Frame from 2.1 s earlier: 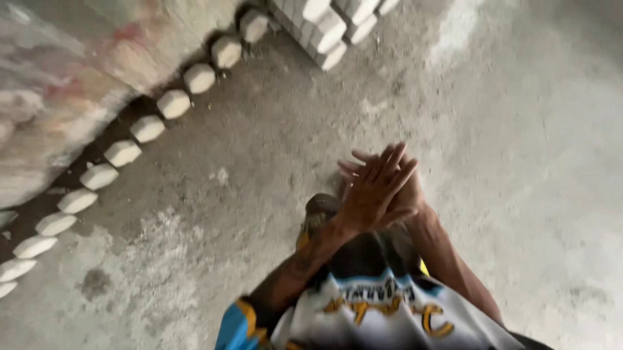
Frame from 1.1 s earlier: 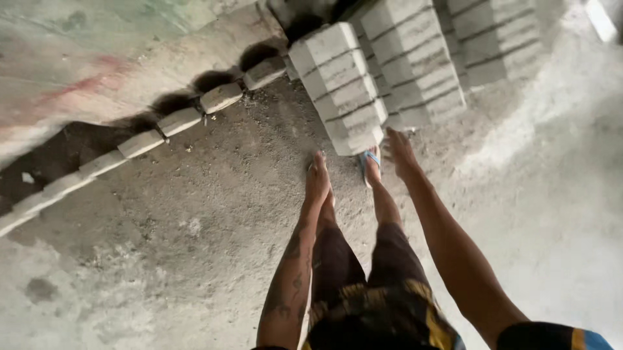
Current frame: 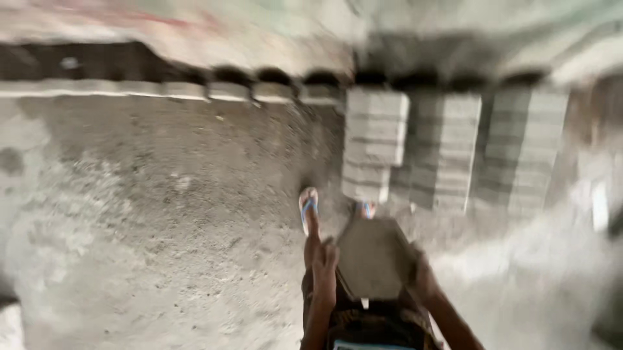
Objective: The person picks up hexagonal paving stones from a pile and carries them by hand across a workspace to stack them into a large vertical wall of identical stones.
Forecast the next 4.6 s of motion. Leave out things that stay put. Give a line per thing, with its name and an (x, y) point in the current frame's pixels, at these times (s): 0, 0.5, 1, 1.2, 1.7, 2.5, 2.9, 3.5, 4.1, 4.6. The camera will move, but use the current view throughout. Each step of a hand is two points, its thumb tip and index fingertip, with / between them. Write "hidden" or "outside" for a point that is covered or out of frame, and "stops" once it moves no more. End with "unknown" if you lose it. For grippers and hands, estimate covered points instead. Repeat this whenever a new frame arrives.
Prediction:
hexagonal concrete paving stone: (372, 258) (252, 336) outside outside outside outside outside outside outside outside
left hand: (323, 254)/(301, 246) (223, 346)/(231, 322) outside outside outside outside outside outside outside outside
right hand: (411, 249)/(398, 246) (266, 298)/(280, 281) outside outside outside outside outside outside outside outside

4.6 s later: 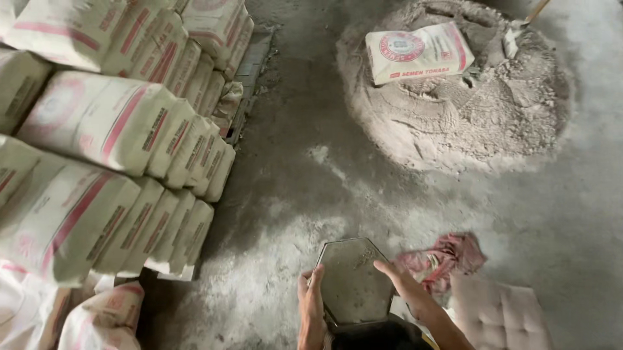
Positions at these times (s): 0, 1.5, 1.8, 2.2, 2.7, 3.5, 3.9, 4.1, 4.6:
hexagonal concrete paving stone: (354, 281) outside outside outside outside outside outside outside outside
left hand: (319, 268)/(321, 277) outside outside outside outside outside outside outside outside
right hand: (375, 264)/(382, 264) outside outside outside outside outside outside outside outside

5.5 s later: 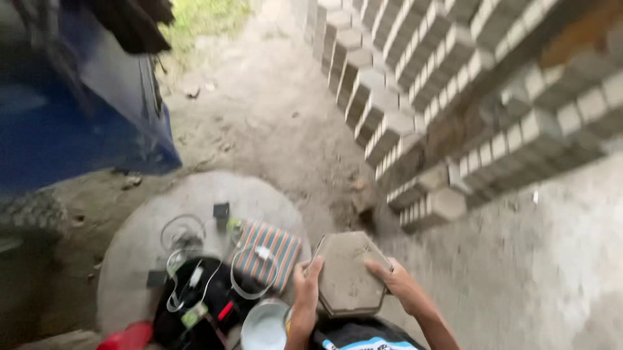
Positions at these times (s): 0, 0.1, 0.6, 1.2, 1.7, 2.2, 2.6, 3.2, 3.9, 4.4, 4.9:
hexagonal concrete paving stone: (349, 273) (347, 218) (298, 90) outside outside outside outside outside outside outside hidden
left hand: (319, 251)/(314, 252) (316, 212)/(312, 217) (271, 85)/(271, 97) outside outside outside outside outside outside outside outside
right hand: (368, 253)/(371, 256) (363, 208)/(367, 213) (311, 76)/(316, 88) outside outside outside outside outside outside outside outside

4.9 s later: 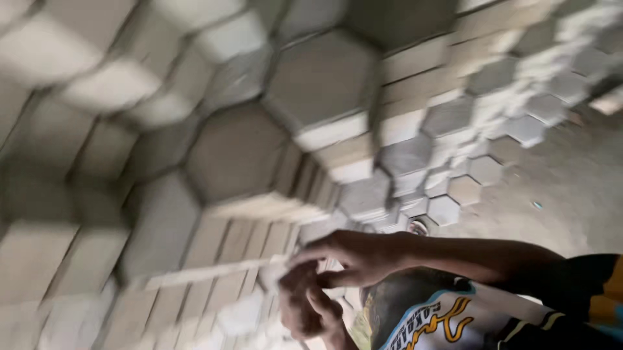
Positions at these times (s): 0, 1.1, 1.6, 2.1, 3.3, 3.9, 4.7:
left hand: (309, 288)/(310, 274) (530, 294)/(532, 302) outside outside outside outside outside
right hand: (313, 280)/(285, 259) (545, 316)/(531, 300) outside outside outside outside outside

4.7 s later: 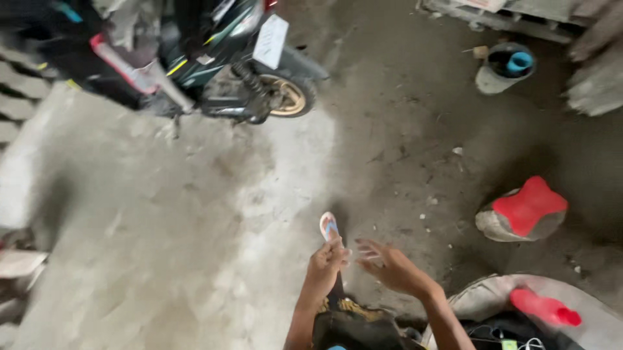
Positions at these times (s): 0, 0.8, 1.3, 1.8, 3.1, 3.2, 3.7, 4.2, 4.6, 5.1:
left hand: (342, 249)/(339, 237) outside outside outside outside outside outside outside outside outside
right hand: (356, 262)/(352, 240) (399, 10)/(399, 18) outside outside outside outside outside outside outside outside

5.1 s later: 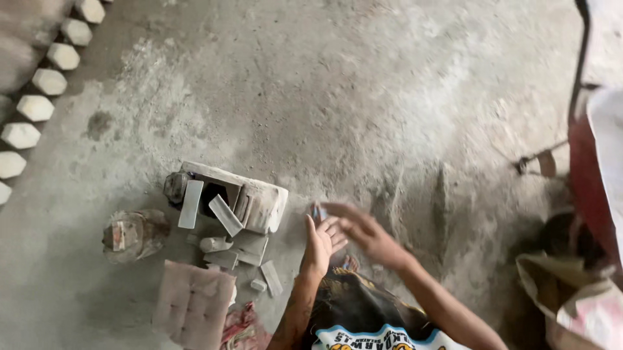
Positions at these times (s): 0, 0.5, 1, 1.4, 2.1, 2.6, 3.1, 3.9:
left hand: (317, 223)/(338, 217) (299, 67)/(299, 86) outside outside outside outside outside outside
right hand: (350, 217)/(333, 204) (281, 22)/(274, 12) outside outside outside outside outside outside

